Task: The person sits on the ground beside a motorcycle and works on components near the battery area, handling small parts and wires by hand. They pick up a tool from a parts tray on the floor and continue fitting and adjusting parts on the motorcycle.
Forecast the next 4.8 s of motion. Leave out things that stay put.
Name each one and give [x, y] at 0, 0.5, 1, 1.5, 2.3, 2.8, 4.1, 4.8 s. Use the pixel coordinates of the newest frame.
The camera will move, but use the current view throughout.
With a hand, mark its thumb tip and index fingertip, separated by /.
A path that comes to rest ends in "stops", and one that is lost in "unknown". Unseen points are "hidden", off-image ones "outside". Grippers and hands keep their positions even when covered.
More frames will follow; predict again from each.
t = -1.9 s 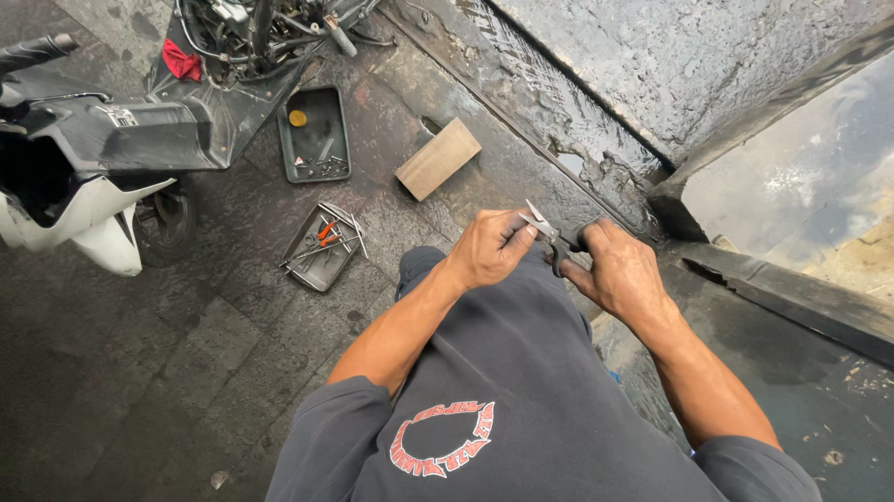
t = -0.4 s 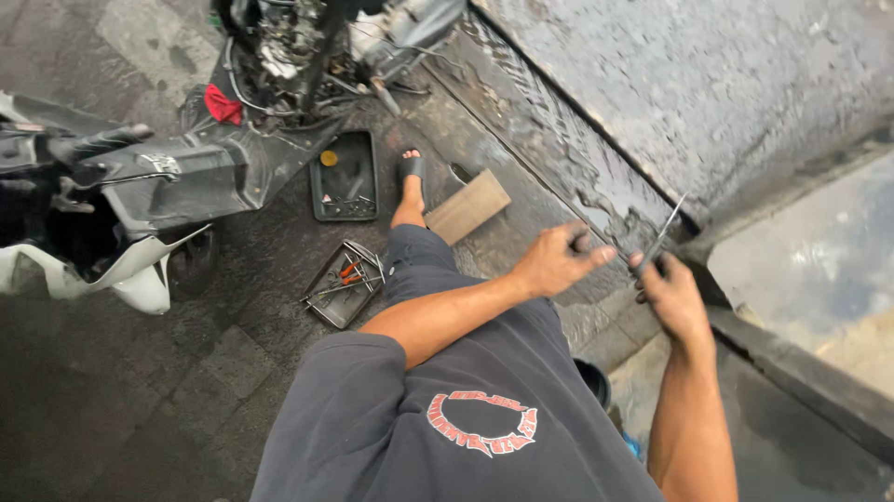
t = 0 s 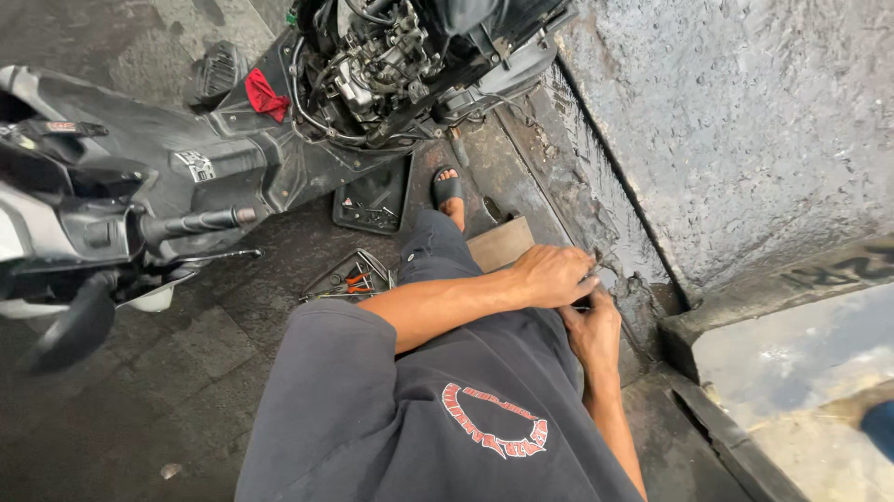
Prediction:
black-handled scissors: [588, 279] [410, 203] [390, 228] [378, 244] stops
left hand: [597, 280]/[588, 264] [416, 194]/[422, 211] [381, 221]/[379, 233] [333, 245]/[338, 243] [539, 128]/[546, 123] [486, 109]/[489, 107] [469, 66]/[468, 61] [471, 58]/[469, 52]
right hand: [558, 298]/[578, 290] [531, 205]/[534, 196] [512, 183]/[510, 178] [492, 195]/[491, 193] [493, 64]/[493, 59] [488, 67]/[487, 59] [472, 54]/[470, 50] [482, 46]/[472, 44]

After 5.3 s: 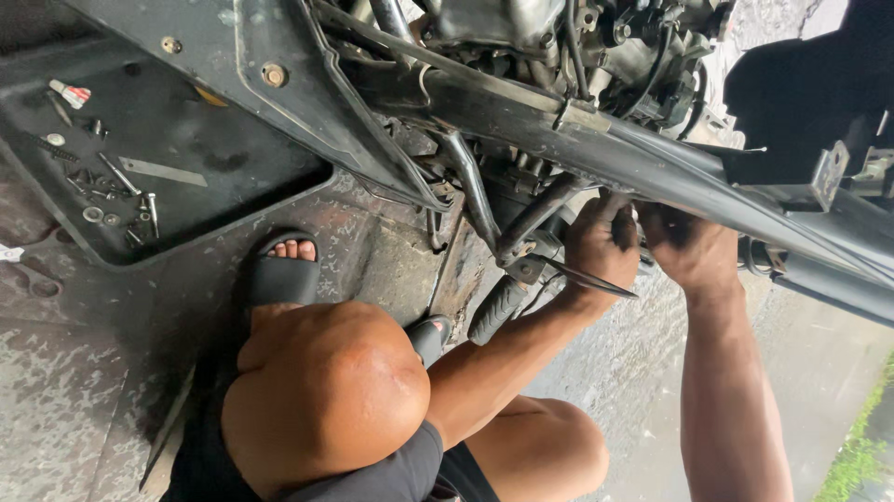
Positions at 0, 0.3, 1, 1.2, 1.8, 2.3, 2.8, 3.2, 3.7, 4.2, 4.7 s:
right hand: [643, 206]/[655, 186] [652, 197]/[656, 195] [640, 202]/[649, 179] [633, 212]/[642, 186] [625, 208]/[631, 200] [629, 209]/[634, 199] [634, 208]/[651, 183] [635, 209]/[647, 183] [640, 215]/[660, 194] [648, 203]/[650, 189] [662, 193]/[650, 216]

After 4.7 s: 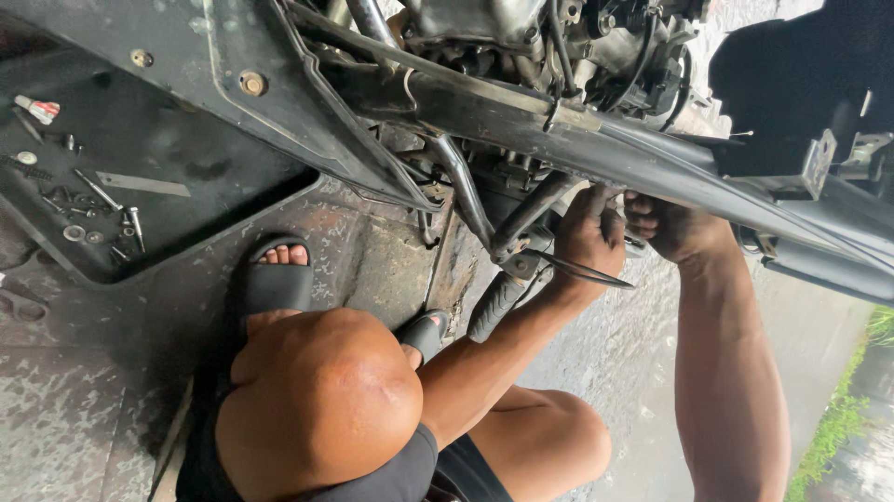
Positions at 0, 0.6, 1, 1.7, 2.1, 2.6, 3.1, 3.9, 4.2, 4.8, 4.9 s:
left hand: [616, 207]/[621, 176] [615, 199]/[616, 184] [614, 194]/[612, 187] [619, 197]/[617, 188] [626, 201]/[628, 192] [628, 198]/[628, 200] [626, 201]/[625, 195] [602, 245]/[591, 221] [595, 258]/[586, 253] [579, 264]/[570, 212] [580, 261]/[572, 213]
right hand: [651, 178]/[640, 201] [644, 189]/[648, 181] [647, 195]/[647, 184] [639, 191]/[647, 176] [660, 175]/[647, 181] [639, 201]/[643, 179] [633, 188]/[634, 172] [608, 223]/[602, 218] [613, 222]/[607, 226] [567, 221]/[568, 201] [563, 213]/[561, 199]

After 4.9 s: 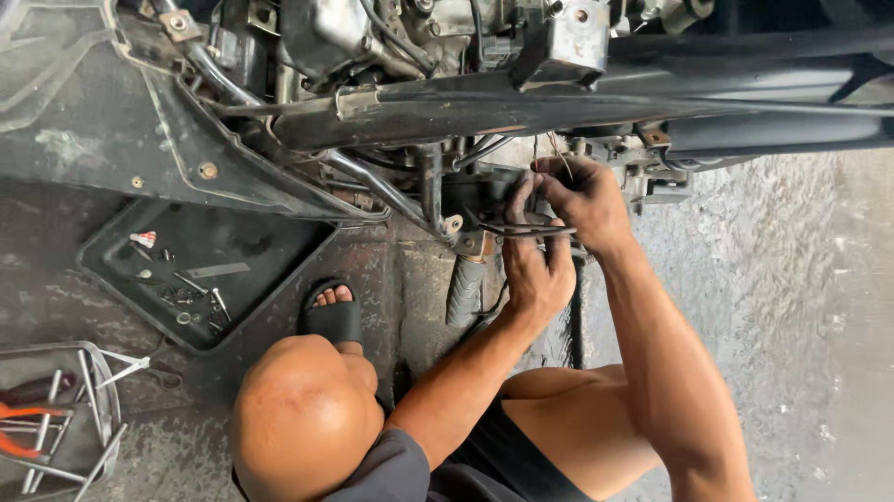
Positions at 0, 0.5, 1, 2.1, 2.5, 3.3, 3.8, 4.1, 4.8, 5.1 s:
thin motorcycle wires: [550, 156] [562, 161] [571, 171] [572, 168] [571, 167] [571, 162] stops
left hand: [559, 222]/[527, 177] [566, 225]/[549, 182] [572, 205]/[567, 192] [572, 194]/[567, 187] [572, 193]/[569, 181] [587, 201]/[571, 179] [573, 190]/[567, 180] [576, 191]/[567, 182] [565, 186]/[557, 178] [565, 191]/[568, 179]
right hand: [541, 180]/[539, 168] [566, 190]/[563, 184] [587, 204]/[590, 197] [591, 194]/[590, 186] [590, 193]/[590, 186] [592, 173]/[584, 187] [587, 178]/[583, 191] [590, 190]/[585, 184] [583, 182]/[583, 184] [586, 182]/[590, 183]

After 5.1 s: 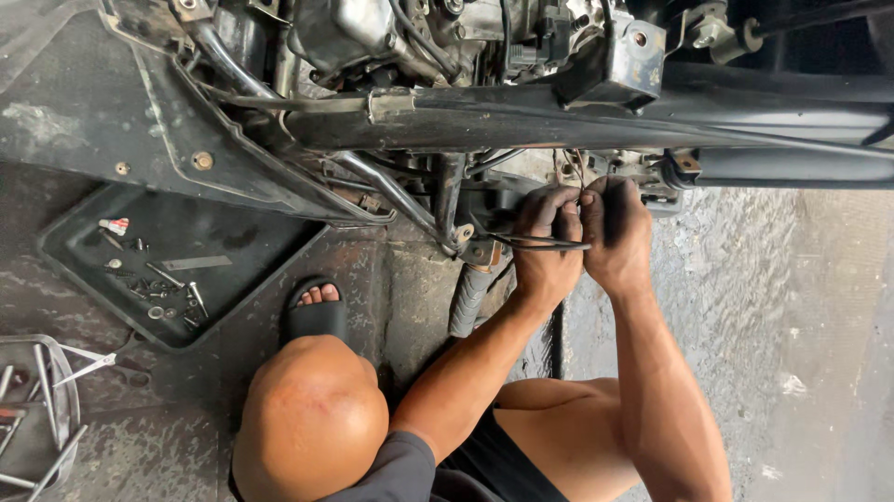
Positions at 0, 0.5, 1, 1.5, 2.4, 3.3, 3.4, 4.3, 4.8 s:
left hand: [571, 203]/[574, 191] [577, 201]/[578, 195] stops
right hand: [590, 195]/[593, 196] [589, 198]/[598, 190] [598, 199]/[608, 192] [599, 204]/[604, 196] [597, 209]/[598, 198] [610, 205]/[609, 195] [608, 202]/[611, 192] [600, 199]/[593, 204] [592, 205]/[599, 196]

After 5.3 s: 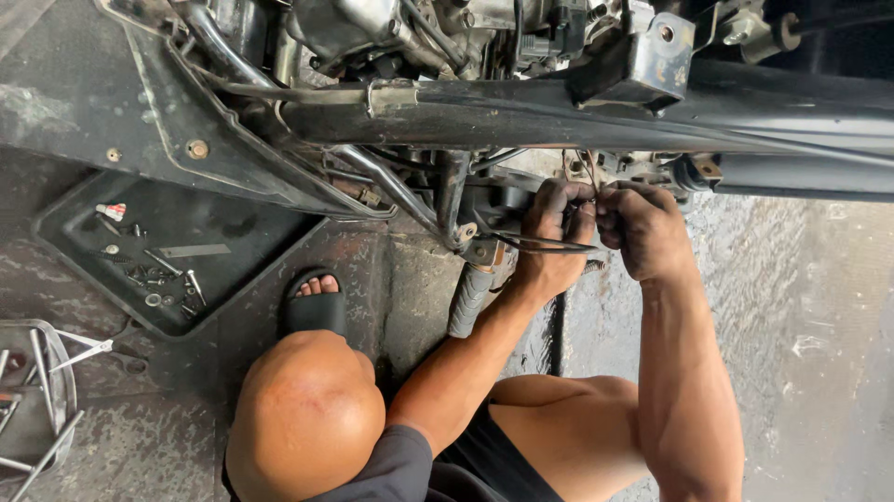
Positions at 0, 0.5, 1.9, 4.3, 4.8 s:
thin motorcycle wires: [588, 170] [590, 172] [576, 175] hidden [559, 184]
left hand: [589, 204]/[586, 196] [595, 203]/[588, 194] [588, 215]/[582, 199] outside [222, 278]/[178, 240]
right hand: [615, 194]/[604, 201] [611, 206]/[614, 195] [600, 199]/[598, 187] [698, 231]/[691, 226] [639, 339]/[626, 310]

